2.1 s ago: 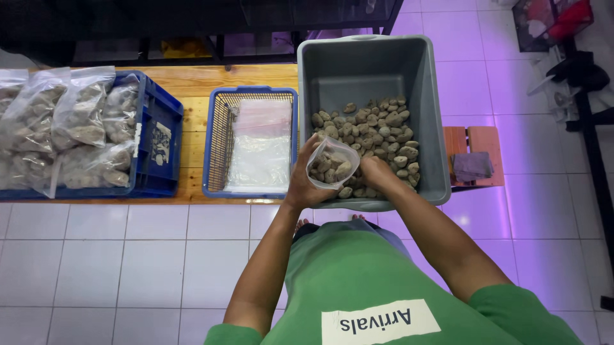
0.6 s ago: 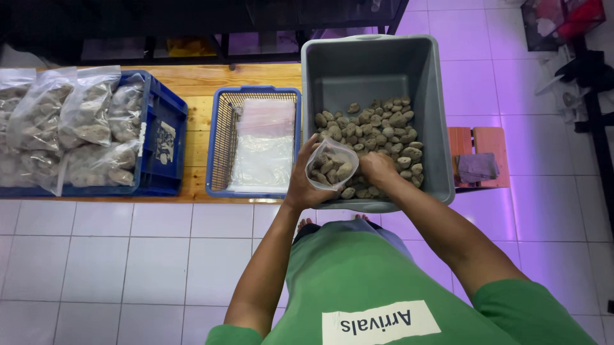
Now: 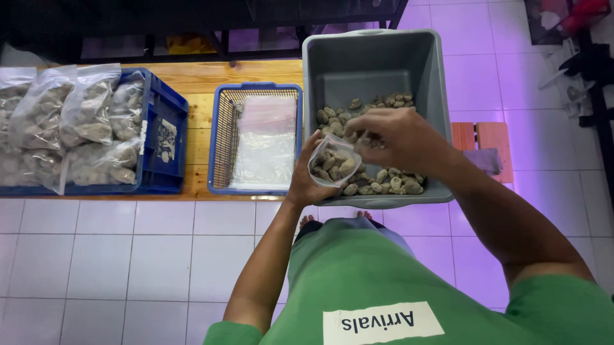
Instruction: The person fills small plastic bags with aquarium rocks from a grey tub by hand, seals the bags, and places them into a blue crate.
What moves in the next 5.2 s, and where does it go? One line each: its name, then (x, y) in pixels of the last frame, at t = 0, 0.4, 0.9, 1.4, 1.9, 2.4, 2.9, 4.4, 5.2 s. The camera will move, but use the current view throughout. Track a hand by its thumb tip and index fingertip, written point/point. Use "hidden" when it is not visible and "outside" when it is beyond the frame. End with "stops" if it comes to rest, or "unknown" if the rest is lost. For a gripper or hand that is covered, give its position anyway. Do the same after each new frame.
right hand: (356, 143)/(348, 127) (365, 132)/(366, 128) (383, 166)/(379, 154) (364, 132)/(364, 128) (373, 173)/(371, 172) (367, 171)/(369, 168) (371, 136)/(375, 130) (372, 165)/(373, 156) (366, 145)/(370, 135)

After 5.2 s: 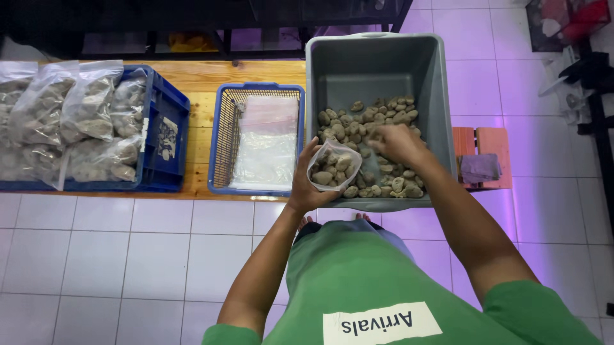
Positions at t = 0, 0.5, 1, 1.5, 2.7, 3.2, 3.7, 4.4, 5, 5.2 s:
clear zip bag filled with rocks: (334, 168) (334, 168) (334, 168) (335, 166) (380, 152) (396, 157) (393, 156) (378, 145) (379, 151) (378, 151)
left hand: (345, 190)/(312, 138) (345, 190)/(312, 138) (344, 189)/(312, 138) (345, 191)/(314, 136) (386, 180)/(349, 113) (407, 169)/(384, 126) (368, 150)/(370, 150) (385, 153)/(362, 119) (378, 133)/(374, 129) (371, 129)/(368, 125)
right hand: (369, 146)/(372, 136) (376, 162)/(373, 158) (365, 170)/(359, 161) (375, 132)/(374, 122) (393, 152)/(401, 155) (420, 149)/(421, 151) (417, 141)/(414, 141) (385, 134)/(384, 110) (389, 123)/(388, 126) (394, 121)/(394, 124)

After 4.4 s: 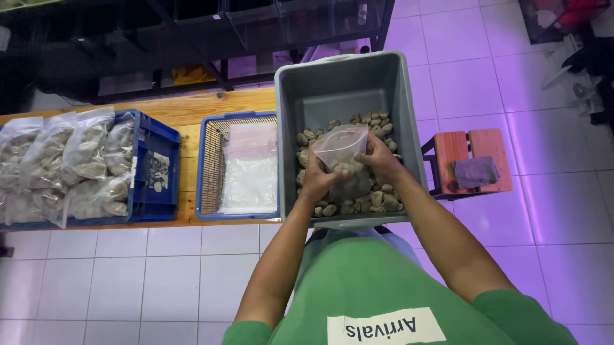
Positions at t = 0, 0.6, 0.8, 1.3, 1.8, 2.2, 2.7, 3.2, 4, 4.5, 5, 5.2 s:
clear zip bag filled with rocks: (345, 165) (348, 170) (347, 169) (347, 168) (347, 168) (349, 168) (349, 171) (351, 174) (357, 177) (359, 180) (359, 179) (347, 171)
left hand: (351, 172)/(328, 141) (343, 153)/(340, 149) (335, 151)/(333, 146) (321, 149)/(320, 156) (319, 149)/(319, 155) (334, 152)/(326, 148) (336, 152)/(333, 154) (339, 157)/(335, 158) (351, 170)/(346, 167) (351, 172)/(347, 172) (345, 175)/(340, 175) (327, 157)/(324, 158)
right hand: (349, 154)/(349, 130) (357, 141)/(357, 144) (363, 139)/(363, 142) (369, 134)/(370, 135) (363, 140)/(367, 142) (365, 140)/(367, 147) (359, 151)/(362, 148) (362, 157)/(365, 153) (361, 165)/(366, 162) (362, 170)/(370, 169) (370, 173)/(376, 172) (351, 209)/(344, 163)

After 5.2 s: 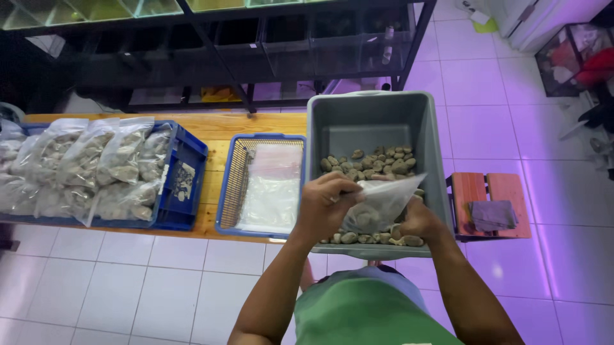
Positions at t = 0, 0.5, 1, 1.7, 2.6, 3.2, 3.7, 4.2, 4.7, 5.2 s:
clear zip bag filled with rocks: (379, 205) (299, 217) (266, 219) (195, 213) (147, 202) (83, 201) (53, 193) (38, 163) (43, 152) (59, 157)
left hand: (365, 190)/(362, 191) (271, 220)/(274, 202) (239, 218)/(240, 203) (147, 199)/(153, 201) (79, 215)/(94, 191) outside/(20, 185) outside outside outside outside/(4, 132)
right hand: (377, 243)/(372, 196) (274, 209)/(290, 189) (240, 234)/(254, 200) (139, 231)/(168, 194) (93, 227)/(116, 197) (1, 234)/(34, 200) outside/(8, 187) outside outside (10, 184)/(3, 157)

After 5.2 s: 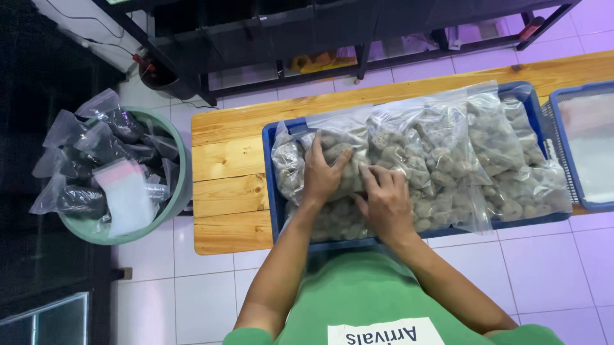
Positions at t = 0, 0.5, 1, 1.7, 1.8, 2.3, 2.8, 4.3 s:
left hand: (351, 152)/(319, 132) (362, 150)/(316, 126) (366, 164)/(356, 147) (449, 213)/(446, 195) (462, 218)/(458, 197) (593, 201)/(567, 160) outside outside
right hand: (358, 199)/(361, 164) (363, 198)/(363, 169) (384, 200)/(381, 179) (460, 213)/(445, 193) (473, 216)/(458, 194) outside/(584, 194) outside outside

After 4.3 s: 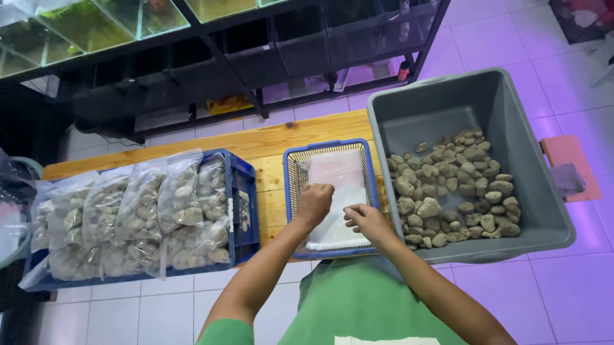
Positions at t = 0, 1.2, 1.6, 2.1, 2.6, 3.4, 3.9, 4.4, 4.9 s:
clear plastic zip bag: (336, 196) (346, 206) (343, 201) (364, 216) (408, 199) (440, 210) (417, 217) (424, 212) (426, 208)
oblong beige rock: hidden hidden hidden hidden (437, 210) (450, 210) (439, 223) stops
rough pale rock: hidden hidden hidden hidden hidden hidden (413, 188) (444, 196) (429, 206)
left hand: (330, 193)/(332, 192) (343, 224)/(342, 217) (343, 224)/(340, 216) (364, 227)/(355, 194) (443, 214)/(378, 173) (461, 228)/(428, 170) (447, 238)/(391, 180) (451, 238)/(394, 177) (454, 233)/(405, 173)
right hand: (346, 209)/(345, 209) (349, 201)/(348, 200) (344, 223)/(345, 210) (358, 230)/(358, 225) (438, 209)/(430, 190) (473, 216)/(466, 189) (420, 193)/(407, 178) (450, 211)/(435, 190) (459, 202)/(451, 187)

